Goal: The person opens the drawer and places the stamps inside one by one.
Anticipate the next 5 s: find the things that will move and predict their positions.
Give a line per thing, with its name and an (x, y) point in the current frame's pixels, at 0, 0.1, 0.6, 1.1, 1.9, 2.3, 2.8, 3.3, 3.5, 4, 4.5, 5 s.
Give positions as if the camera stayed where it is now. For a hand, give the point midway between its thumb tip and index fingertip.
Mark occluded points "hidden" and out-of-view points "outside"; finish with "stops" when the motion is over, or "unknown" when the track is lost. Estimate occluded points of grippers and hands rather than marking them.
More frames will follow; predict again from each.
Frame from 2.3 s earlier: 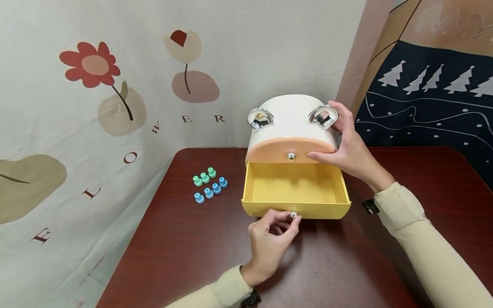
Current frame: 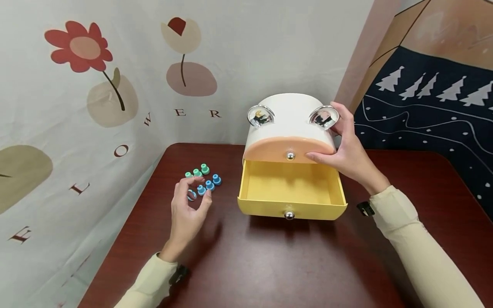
blue stamp: (192, 194) (192, 194) (192, 194) (192, 193) (195, 201) (199, 197) (209, 187) (218, 179) (224, 175) (248, 169) (260, 175) (266, 180)
left hand: (198, 186) (196, 188) (182, 193) (183, 194) (185, 199) (189, 196) (198, 187) (207, 177) (213, 172) (238, 167) (252, 173) (260, 179)

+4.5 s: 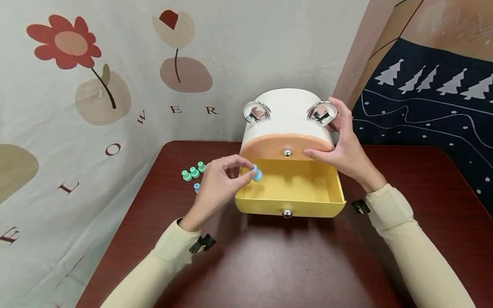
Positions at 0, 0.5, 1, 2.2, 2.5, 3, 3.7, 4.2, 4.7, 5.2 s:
blue stamp: (257, 174) (262, 179) stops
left hand: (248, 172) (257, 177) (259, 181) (242, 171) (223, 169) (208, 173) (191, 183) (188, 189) (190, 191) (192, 192)

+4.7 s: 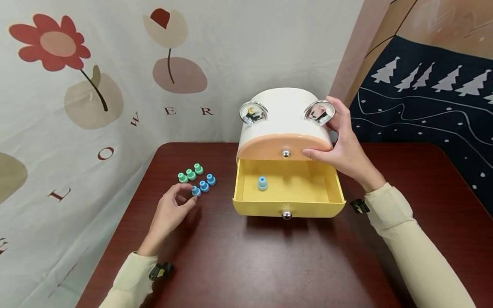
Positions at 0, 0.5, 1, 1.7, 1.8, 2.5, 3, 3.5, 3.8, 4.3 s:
blue stamp: (196, 191) (196, 191) (199, 199) (199, 201) (199, 201) (204, 187) (216, 183) (240, 180) (252, 179) (268, 183)
left hand: (187, 194) (189, 194) (190, 198) (189, 198) (189, 199) (192, 186) (204, 180) (227, 177) (242, 177) (260, 179)

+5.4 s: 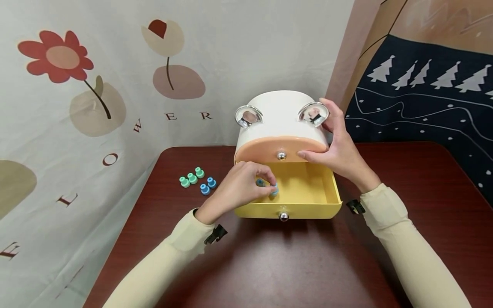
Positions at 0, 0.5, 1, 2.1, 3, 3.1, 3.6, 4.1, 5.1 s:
left hand: (269, 190) (270, 194) (269, 191) (251, 180) (218, 185) (213, 186) (202, 188) (198, 188) (197, 192)

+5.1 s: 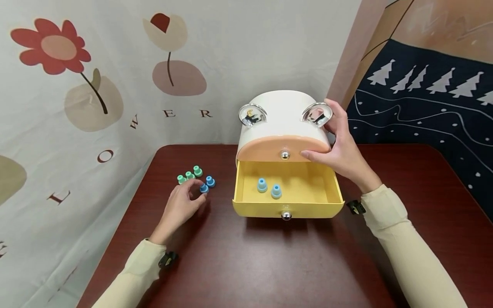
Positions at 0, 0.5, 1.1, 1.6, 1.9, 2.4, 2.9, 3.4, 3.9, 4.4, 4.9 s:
blue stamp: (204, 188) (206, 195) (208, 197) (211, 191) (215, 182) (230, 178) (247, 184) (256, 190) (261, 192) stops
left hand: (196, 191) (197, 195) (199, 196) (200, 190) (202, 181) (217, 178) (235, 182) (245, 188) (253, 190) stops

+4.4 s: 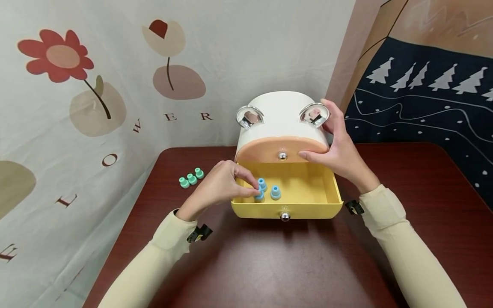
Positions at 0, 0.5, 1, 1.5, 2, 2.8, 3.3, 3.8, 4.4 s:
left hand: (252, 193) (254, 192) (253, 190) (242, 185) (222, 178) (208, 177) (205, 178) (204, 183) (206, 185)

